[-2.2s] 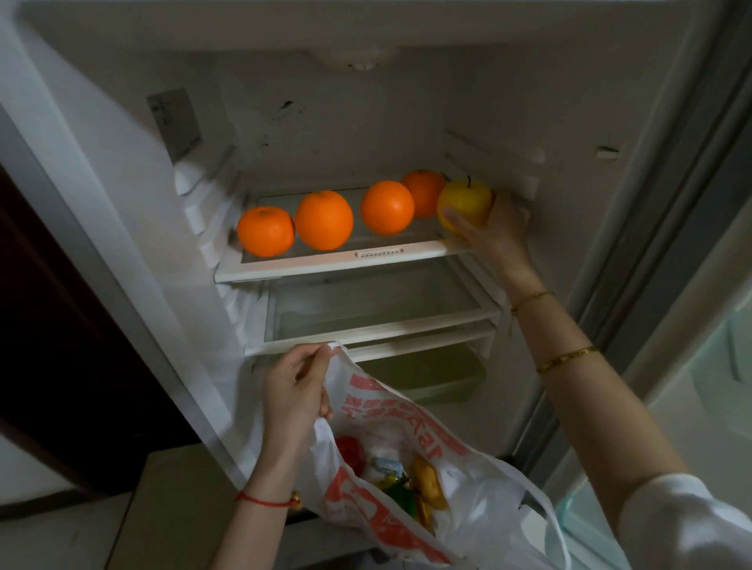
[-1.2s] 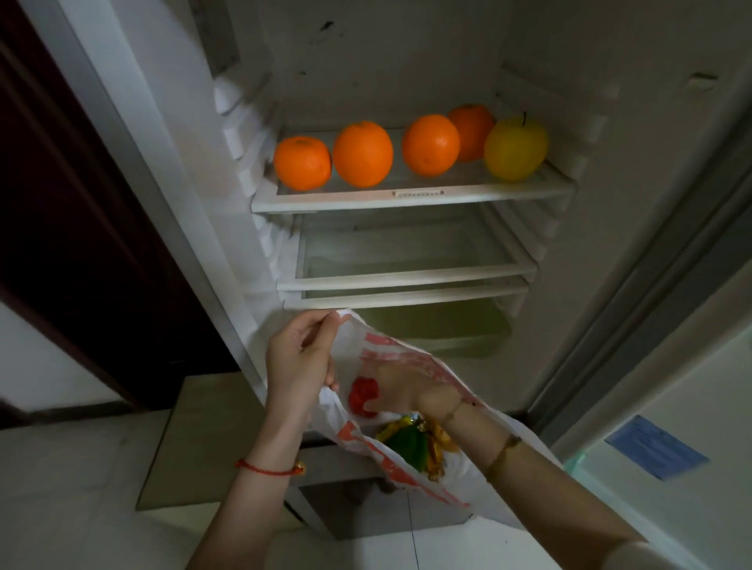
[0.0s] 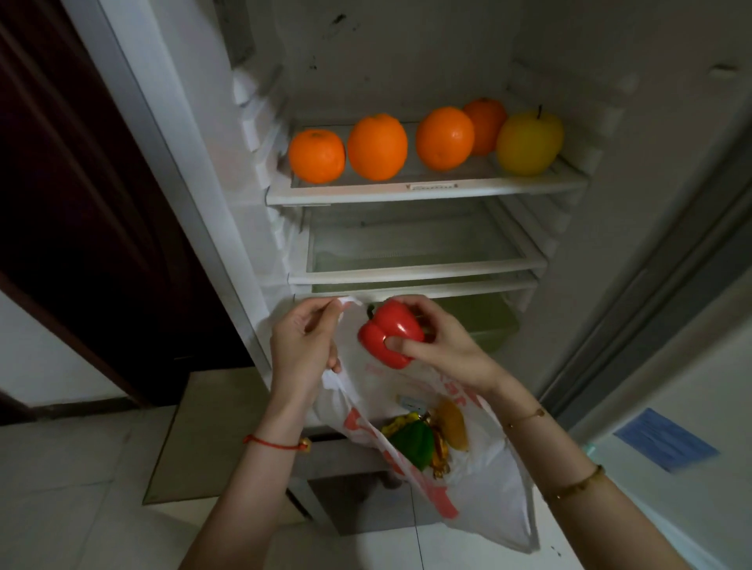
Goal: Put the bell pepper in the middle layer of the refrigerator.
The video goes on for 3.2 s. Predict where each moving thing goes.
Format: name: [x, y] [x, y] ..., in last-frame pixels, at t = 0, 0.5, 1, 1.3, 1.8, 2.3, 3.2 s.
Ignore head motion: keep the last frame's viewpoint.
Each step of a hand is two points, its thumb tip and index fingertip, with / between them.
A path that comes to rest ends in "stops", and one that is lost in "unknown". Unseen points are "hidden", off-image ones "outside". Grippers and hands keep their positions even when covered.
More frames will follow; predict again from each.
red bell pepper: [391, 334] [365, 247] [330, 233] stops
green bell pepper: [414, 443] [414, 443] [414, 443] [414, 443] [414, 443] [421, 454] [407, 232]
white plastic bag with red print: [429, 429] [433, 425] [427, 416] [433, 418] [442, 437] [435, 435] [448, 431]
left hand: [337, 305]/[345, 301] [329, 305]/[337, 301] [334, 303]/[340, 300] [342, 303]/[347, 298] [353, 317]/[360, 312] [347, 325]/[352, 321] [352, 300]/[356, 297]
right hand: [387, 345]/[392, 304] [355, 268]/[386, 226] [322, 251]/[351, 213] [358, 251]/[380, 230] [413, 426]/[400, 415] [430, 478]/[393, 440] [400, 244]/[423, 216]

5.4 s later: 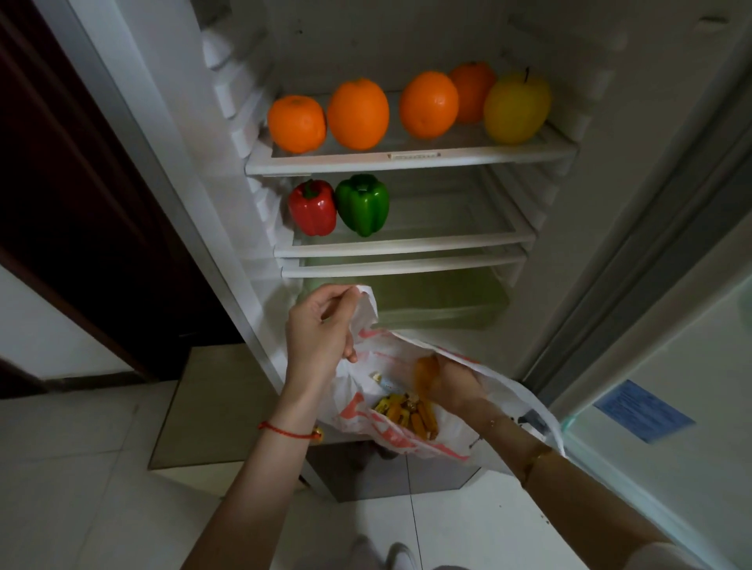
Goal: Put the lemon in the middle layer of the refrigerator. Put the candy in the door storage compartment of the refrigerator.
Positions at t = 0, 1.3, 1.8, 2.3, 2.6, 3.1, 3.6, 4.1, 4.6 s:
yellow lemon: [428, 376] [420, 202] stops
gold-wrapped candies: hidden hidden hidden [414, 421] [414, 421] [424, 405] [433, 418] [605, 451] [593, 449]
white plastic bag with red print: [423, 394] [425, 382] [426, 386] [425, 401] [421, 400] [420, 404] [420, 415] [454, 432] [464, 444]
left hand: [354, 293]/[360, 289] [354, 267]/[361, 264] [358, 286]/[365, 284] [353, 320]/[360, 320] [358, 321]/[367, 319] [377, 316]/[384, 313] [398, 326]/[406, 326] [435, 335]/[442, 334] [438, 339]/[445, 338]
right hand: [428, 373]/[429, 369] [409, 207]/[442, 184] [412, 376]/[410, 379] [401, 425]/[418, 389] [409, 422]/[419, 386] [409, 402]/[418, 387] [422, 402]/[427, 386] [600, 445]/[606, 426] [583, 464]/[585, 449]

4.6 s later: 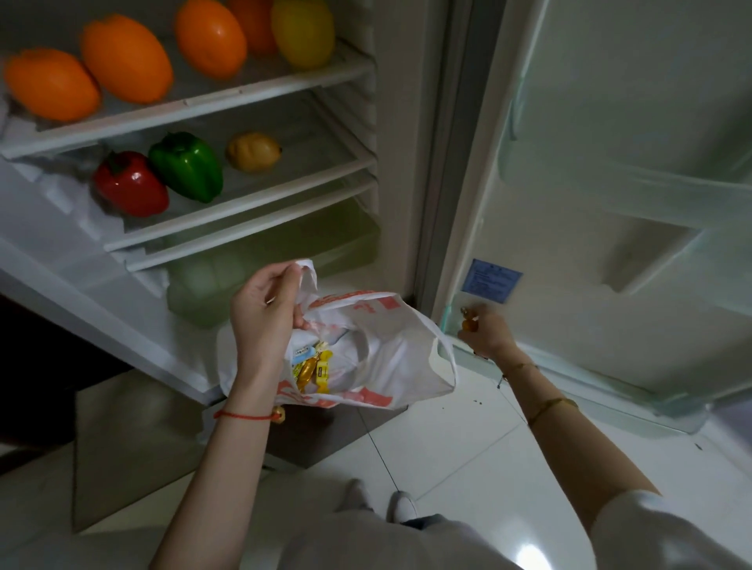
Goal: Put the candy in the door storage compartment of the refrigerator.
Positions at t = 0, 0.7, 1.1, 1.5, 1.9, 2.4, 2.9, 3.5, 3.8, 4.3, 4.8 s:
gold-wrapped candies: [470, 321] [465, 335] stops
gold and blue wrapped candies: [305, 364] [305, 364] [305, 364] [305, 364] [305, 364] [306, 375] [311, 358] [335, 332] [371, 320] [494, 330] [488, 345]
white plastic bag with red print: [347, 350] [350, 349] [341, 347] [328, 337] [320, 335] [316, 337] [310, 341] [330, 349] [341, 349] [351, 346] [352, 347]
left hand: [296, 269]/[303, 266] [289, 265]/[295, 262] [278, 266]/[285, 264] [253, 264]/[262, 261] [250, 267]/[257, 267] [246, 269]/[253, 267] [249, 269]/[256, 266] [280, 265]/[287, 262] [296, 257]/[304, 256] [317, 259]/[325, 258] [309, 260]/[316, 258]
right hand: [463, 335]/[463, 324] [472, 305]/[472, 318] [341, 351]/[338, 349] [319, 355]/[313, 339] [308, 352]/[303, 336] [305, 365]/[290, 349] [309, 362]/[307, 341] [340, 340]/[346, 322] [374, 332]/[379, 318] [484, 327]/[505, 328] [490, 336]/[498, 337]

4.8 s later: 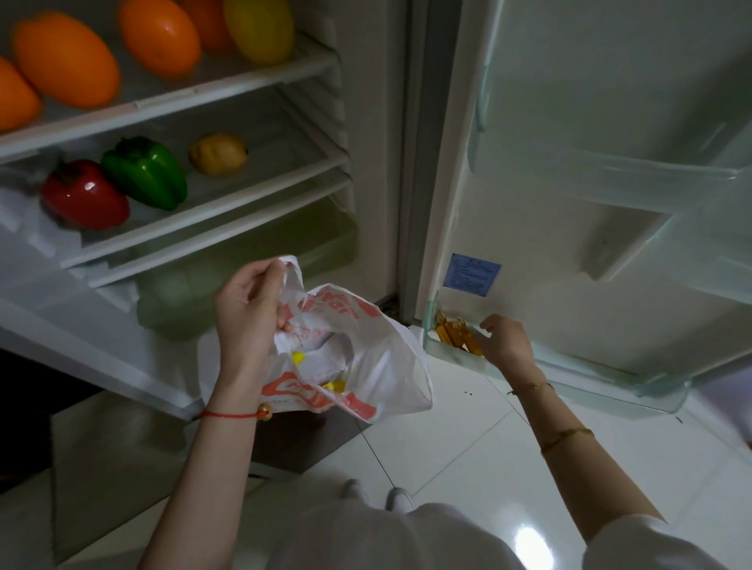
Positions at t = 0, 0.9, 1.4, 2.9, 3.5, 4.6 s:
yellow-wrapped candies: [334, 385] [334, 385] [301, 387] [282, 373] [284, 353] [492, 337]
white plastic bag with red print: [333, 353] [308, 353] [296, 346] [286, 348] [301, 348] [352, 371]
left hand: [282, 265]/[289, 262] [229, 296]/[237, 290] [222, 292]/[232, 287] [203, 277]/[210, 266] [222, 263]/[228, 254] [312, 249]/[319, 247]
right hand: [474, 330]/[482, 329] [315, 384]/[319, 377] [303, 378]/[303, 371] [303, 376]/[292, 359] [290, 368]/[295, 352] [494, 351]/[510, 342]

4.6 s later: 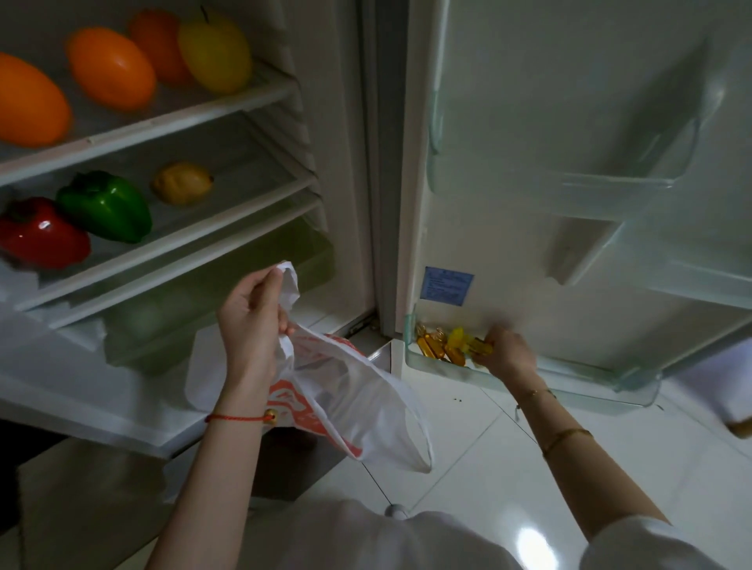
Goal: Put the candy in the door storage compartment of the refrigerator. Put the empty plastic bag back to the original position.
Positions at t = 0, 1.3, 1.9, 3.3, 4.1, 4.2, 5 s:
yellow-wrapped candies: [470, 344] [483, 357] stops
white plastic bag with red print: [329, 394] [289, 386] [152, 533] [83, 435] [124, 474] stops
left hand: [280, 274]/[287, 271] [125, 403]/[143, 396] outside outside outside outside outside
right hand: [474, 358]/[488, 348] [336, 359]/[347, 361] [40, 526]/[80, 499] outside/[8, 384] outside outside [79, 544]/[109, 471]

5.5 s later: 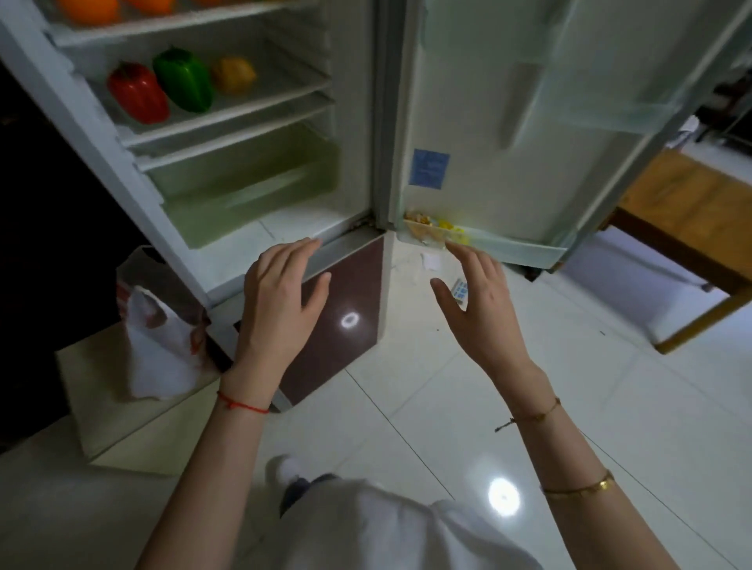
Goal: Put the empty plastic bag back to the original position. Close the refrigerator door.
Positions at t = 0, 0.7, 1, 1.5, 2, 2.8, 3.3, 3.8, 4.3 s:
refrigerator door: [546, 112] [546, 112] [546, 112] [546, 112] [530, 94] [546, 145] [459, 172] [359, 132] [322, 119]
left hand: [323, 274]/[315, 244] [528, 238]/[524, 212] [585, 181]/[588, 148] [645, 142]/[647, 97] [645, 156]/[644, 111] [652, 232]/[631, 186] [601, 270]/[540, 244] [420, 308]/[372, 273] [286, 314]/[224, 288]
right hand: [435, 280]/[448, 247] [629, 261]/[650, 234] [663, 205]/[687, 180] [695, 142]/[721, 118] [700, 126]/[706, 106] [714, 204]/[721, 158] [639, 238]/[625, 187] [454, 273]/[462, 203] [314, 243]/[302, 179]

